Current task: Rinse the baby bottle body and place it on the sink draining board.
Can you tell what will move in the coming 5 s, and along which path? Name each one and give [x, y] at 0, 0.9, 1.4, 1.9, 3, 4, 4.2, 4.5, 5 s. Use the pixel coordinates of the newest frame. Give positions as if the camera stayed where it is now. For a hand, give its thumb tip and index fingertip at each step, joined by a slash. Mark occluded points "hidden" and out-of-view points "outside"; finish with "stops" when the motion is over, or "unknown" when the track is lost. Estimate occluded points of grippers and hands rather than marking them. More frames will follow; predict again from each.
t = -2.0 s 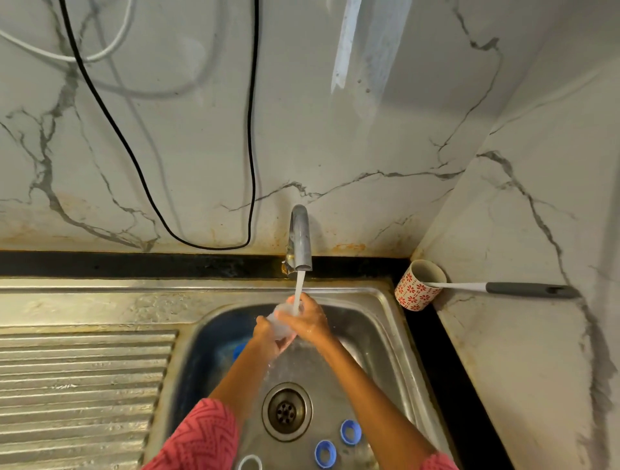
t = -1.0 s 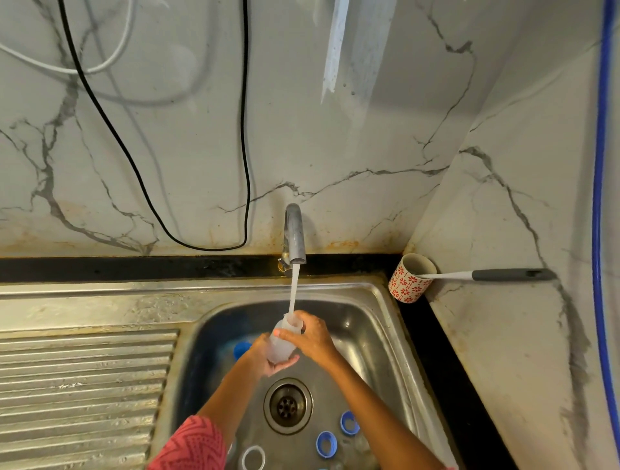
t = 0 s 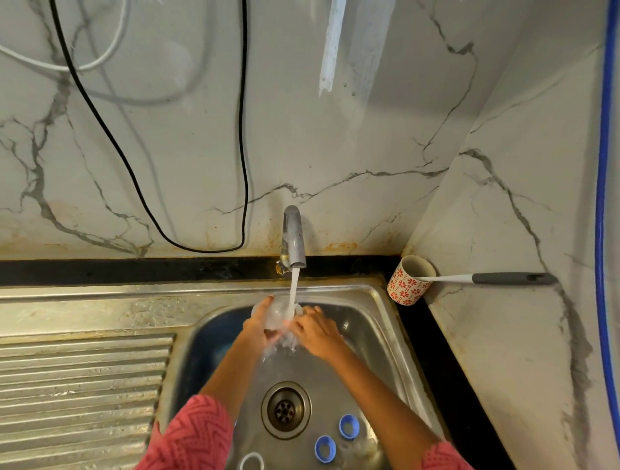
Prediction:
translucent baby bottle body: [279, 314] [287, 321] [275, 324] [308, 327] [296, 371] [304, 365] [307, 372] [233, 367] [121, 341]
left hand: [277, 296]/[273, 314] [277, 317]/[292, 325] [267, 315]/[285, 319] [300, 308]/[308, 313] [310, 358]/[304, 370] [267, 383]/[271, 388] [242, 404]/[248, 406] [173, 404]/[178, 409] [81, 366]/[89, 368]
right hand: [287, 323]/[292, 325] [277, 322]/[282, 312] [291, 292]/[274, 305] [316, 305]/[310, 312] [311, 338]/[297, 355] [294, 391]/[311, 360] [294, 398]/[316, 367] [217, 392]/[238, 347] [106, 362]/[130, 315]

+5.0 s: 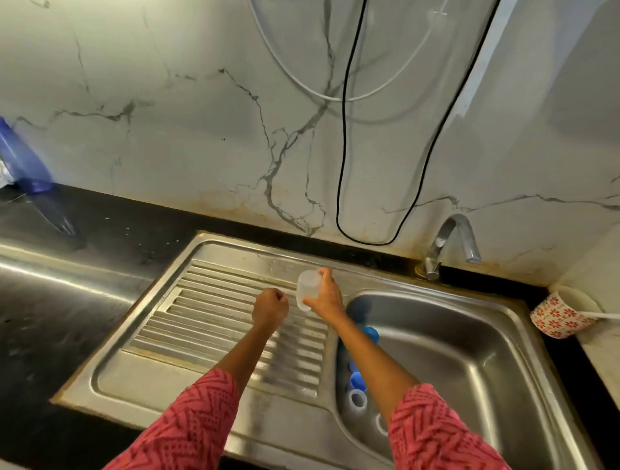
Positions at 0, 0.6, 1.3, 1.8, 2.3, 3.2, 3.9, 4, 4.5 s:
translucent baby bottle body: [382, 424] [382, 424] [421, 376] [407, 337] [410, 330] [417, 326] [439, 332] [429, 321] [429, 319]
left hand: [284, 299]/[286, 302] [346, 327]/[344, 337] [450, 349]/[439, 356] [418, 303]/[404, 329] [427, 297]/[406, 321] [426, 300]/[427, 317] [427, 312]/[431, 317] [419, 309]/[427, 318] [425, 302]/[427, 320]
right hand: [302, 300]/[318, 273] [370, 371]/[378, 370] [433, 349]/[437, 363] [431, 268]/[435, 271] [443, 272]/[436, 268] [437, 282]/[432, 269] [434, 330]/[435, 311] [430, 326]/[429, 309] [429, 306]/[440, 302]

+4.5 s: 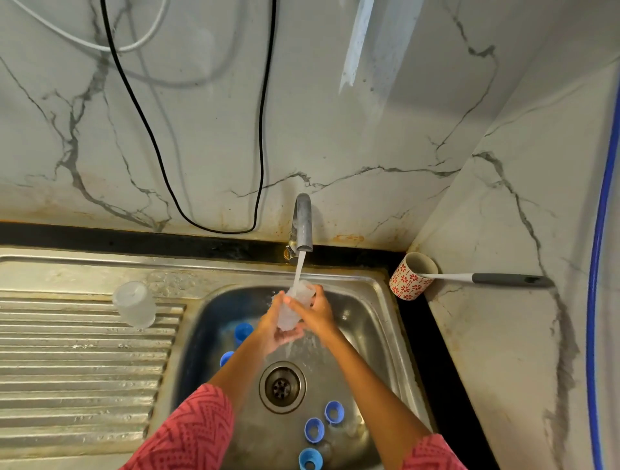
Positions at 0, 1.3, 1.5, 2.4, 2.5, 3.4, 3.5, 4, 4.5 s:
translucent baby bottle body: [294, 306] [288, 302] [294, 294] [291, 313] [293, 298] [265, 297] [278, 288] [278, 293] [302, 307]
left hand: [285, 291]/[292, 308] [271, 294]/[281, 305] [275, 296]/[284, 309] [273, 315]/[279, 319] [273, 311]/[279, 317] [262, 280]/[253, 291] [273, 277]/[268, 287] [279, 278]/[284, 294] [288, 294]/[297, 306]
right hand: [286, 296]/[302, 287] [283, 310]/[282, 297] [282, 300]/[287, 283] [277, 304]/[301, 290] [278, 301]/[302, 287] [287, 289]/[283, 295] [298, 283]/[290, 287] [290, 300]/[289, 296] [289, 321]/[293, 301]

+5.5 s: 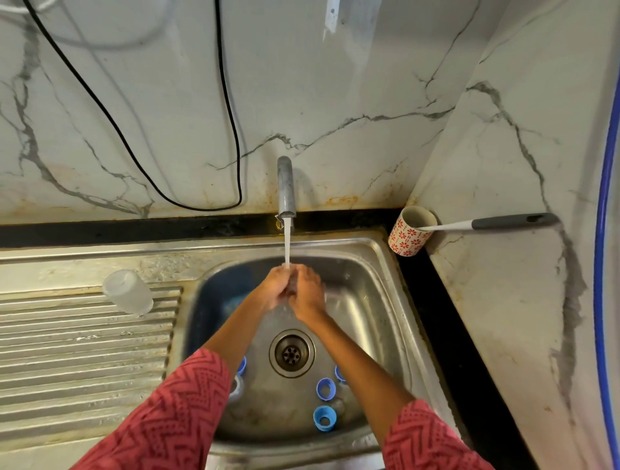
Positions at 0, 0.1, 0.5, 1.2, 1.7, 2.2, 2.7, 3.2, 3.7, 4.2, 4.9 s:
translucent baby bottle body: [128, 292] [128, 292] [128, 292] [128, 292] [128, 292] [128, 292] [128, 292] [128, 292] [128, 292] [128, 292] [131, 274]
translucent baby bottle body: [291, 283] [289, 280] [288, 270] [322, 317] [325, 345] [277, 354] [168, 327] [55, 298] [49, 296] [69, 277] [100, 260]
left hand: [292, 271]/[303, 272] [288, 269]/[298, 272] [274, 218]/[279, 215] [284, 314]/[298, 320] [291, 364]/[298, 364] [268, 374]/[259, 328] [189, 354]/[177, 330] [29, 338]/[31, 335] [62, 337]/[63, 332] [95, 287]/[94, 289] [117, 265]/[88, 250]
right hand: [289, 289]/[291, 267] [282, 287]/[285, 265] [278, 279]/[283, 263] [288, 330]/[289, 320] [297, 357]/[300, 339] [257, 335]/[255, 338] [137, 350]/[145, 304] [52, 302]/[38, 273] [33, 280]/[39, 254] [226, 254]/[225, 258] [110, 258]/[157, 240]

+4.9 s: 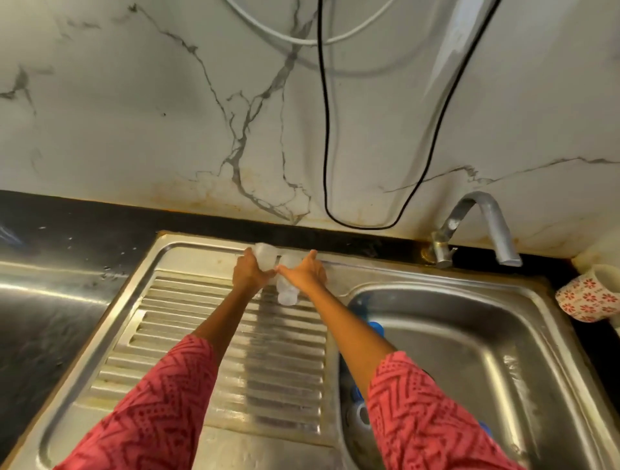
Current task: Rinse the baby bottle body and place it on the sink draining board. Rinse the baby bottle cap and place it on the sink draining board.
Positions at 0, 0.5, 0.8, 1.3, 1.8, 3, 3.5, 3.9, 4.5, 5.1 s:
translucent baby bottle body: [288, 280] [285, 289] [287, 289] [293, 282] [292, 275] [289, 258] stops
translucent baby bottle body: [264, 262] [253, 287] [253, 286] [258, 278] [262, 275] [262, 260] stops
translucent baby bottle body: [362, 416] [362, 416] [362, 416] [362, 416] [362, 416] [362, 416] [362, 416] [363, 413] [396, 403] [417, 341]
left hand: [278, 269]/[253, 250] [279, 298]/[249, 268] [280, 300]/[251, 266] [275, 290]/[251, 262] [274, 289]/[253, 263] [271, 276]/[248, 252] [303, 314]/[301, 310] [373, 411]/[371, 392] [409, 399]/[396, 377] [414, 323]/[411, 327]
right hand: [278, 263]/[311, 251] [270, 299]/[291, 272] [269, 299]/[296, 271] [281, 293]/[304, 264] [283, 298]/[308, 266] [277, 275]/[306, 241] [380, 317]/[382, 315] [441, 388]/[435, 390] [460, 339]/[455, 338] [447, 255]/[441, 258]

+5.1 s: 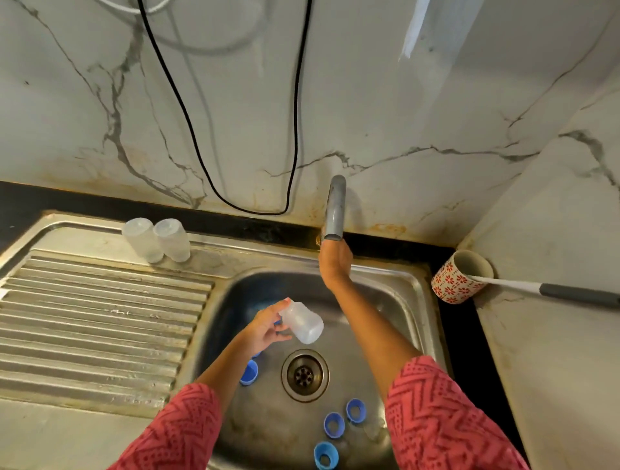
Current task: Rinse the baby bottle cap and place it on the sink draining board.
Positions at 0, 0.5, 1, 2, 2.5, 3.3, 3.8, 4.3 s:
translucent baby bottle body: [301, 322] [314, 327] [314, 296] [324, 294] [304, 267] [325, 279] [314, 324] [313, 292]
left hand: [293, 303]/[295, 308] [314, 298]/[325, 312] [307, 273]/[327, 292] [319, 282]/[324, 292] [299, 247]/[305, 268] [297, 297]/[306, 311] [308, 296]/[317, 305] [306, 280]/[322, 287]
right hand: [328, 238]/[328, 242] [314, 293]/[314, 300] [314, 269]/[318, 272] [318, 279]/[332, 266] [315, 276]/[322, 271] [308, 290]/[314, 279] [300, 312]/[314, 302] [328, 281]/[314, 289]

